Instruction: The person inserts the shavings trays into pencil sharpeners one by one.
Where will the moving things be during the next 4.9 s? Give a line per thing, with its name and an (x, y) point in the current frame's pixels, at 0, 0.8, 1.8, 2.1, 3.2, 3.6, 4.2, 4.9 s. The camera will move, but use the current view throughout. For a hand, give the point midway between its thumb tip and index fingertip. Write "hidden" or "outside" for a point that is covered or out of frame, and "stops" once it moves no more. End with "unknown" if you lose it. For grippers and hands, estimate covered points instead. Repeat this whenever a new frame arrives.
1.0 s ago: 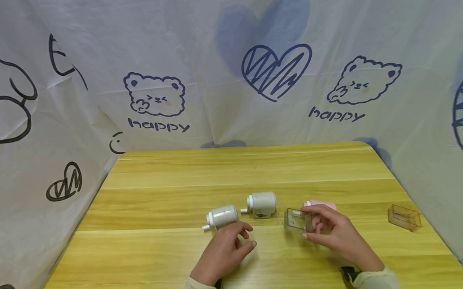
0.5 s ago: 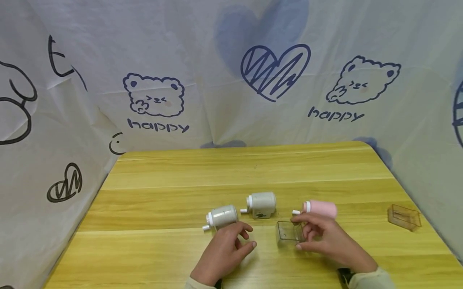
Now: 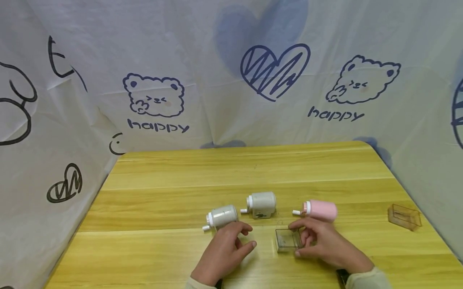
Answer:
gray pencil sharpener: (262, 205) (262, 205) (262, 205) (266, 203) (265, 209) (261, 218) (261, 238) (260, 243)
left hand: (252, 231) (255, 228) (263, 198) (264, 194) (263, 203) (259, 211) (261, 231) (255, 235)

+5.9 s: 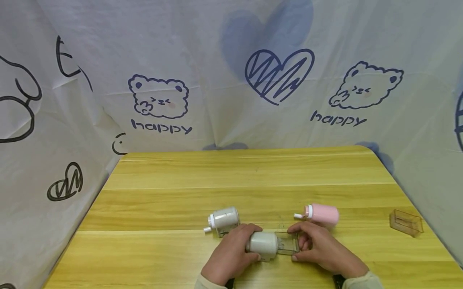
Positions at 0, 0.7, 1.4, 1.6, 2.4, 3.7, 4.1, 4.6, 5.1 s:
right hand: (286, 239) (284, 240) (281, 242) (281, 243) (280, 245) (279, 244) stops

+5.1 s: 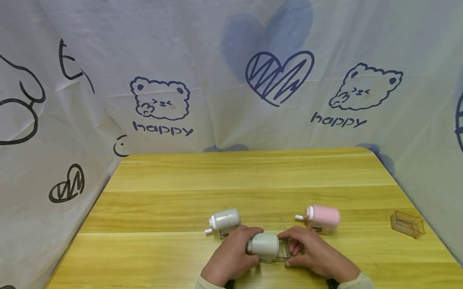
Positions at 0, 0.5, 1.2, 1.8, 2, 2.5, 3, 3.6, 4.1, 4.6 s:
right hand: (278, 245) (276, 245) (274, 245) (273, 245) (273, 246) (272, 245) (270, 239) (268, 240) stops

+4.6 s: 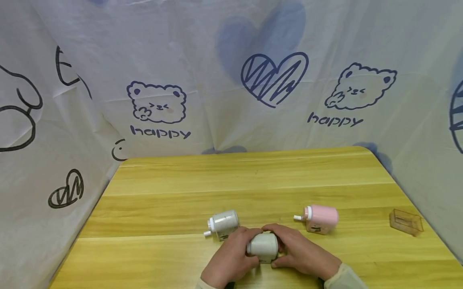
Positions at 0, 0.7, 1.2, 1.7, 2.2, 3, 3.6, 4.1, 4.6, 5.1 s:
gray pencil sharpener: (263, 247) (263, 247) (264, 232) (266, 224) stops
clear pink shavings tray: (406, 222) (406, 222) (406, 222) (406, 222) (406, 222) (397, 217) (395, 218) (392, 218) (378, 215) (357, 211)
left hand: (258, 241) (257, 240) (257, 224) (258, 215) (253, 221) (255, 235) (257, 237) stops
right hand: (262, 241) (261, 242) (284, 230) (336, 194) (373, 196) (390, 219) (396, 217) (391, 217) (375, 209) (354, 209)

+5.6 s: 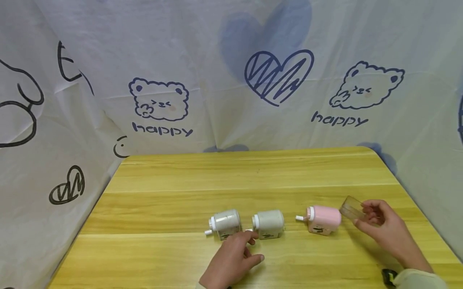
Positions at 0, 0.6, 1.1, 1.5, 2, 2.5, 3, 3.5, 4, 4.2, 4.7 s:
clear pink shavings tray: (354, 210) (341, 215) (332, 230) (321, 239) (307, 248) (298, 250) (298, 251) (302, 253) hidden hidden hidden
pink pencil sharpener: (324, 220) (324, 220) (324, 220) (324, 220) (324, 220) (324, 220) (324, 220) (324, 220) (324, 220) (336, 217) (334, 217)
left hand: (259, 241) (259, 242) (260, 242) (261, 243) (261, 243) (263, 239) (273, 239) (298, 227) (325, 212) (326, 214) (321, 215)
right hand: (350, 207) (341, 213) (333, 227) (324, 235) (310, 242) (298, 247) (298, 248) (298, 247) (300, 252) (302, 251) (303, 254)

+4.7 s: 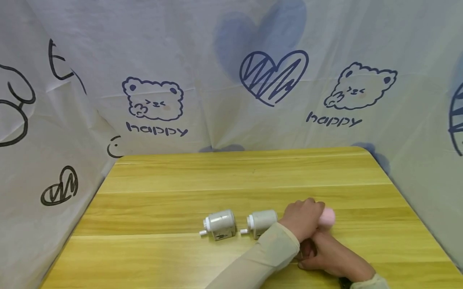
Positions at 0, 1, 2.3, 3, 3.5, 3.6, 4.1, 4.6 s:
clear pink shavings tray: hidden (296, 252) (290, 248) (290, 248) (288, 247) (287, 247) (285, 251) (286, 253)
pink pencil sharpener: (325, 218) (300, 231) (259, 249) stops
left hand: (314, 214) (293, 223) (255, 240) (255, 239) (254, 244) stops
right hand: (296, 252) (291, 247) (290, 245) (289, 244) (288, 244) (288, 244) (284, 246) (284, 248)

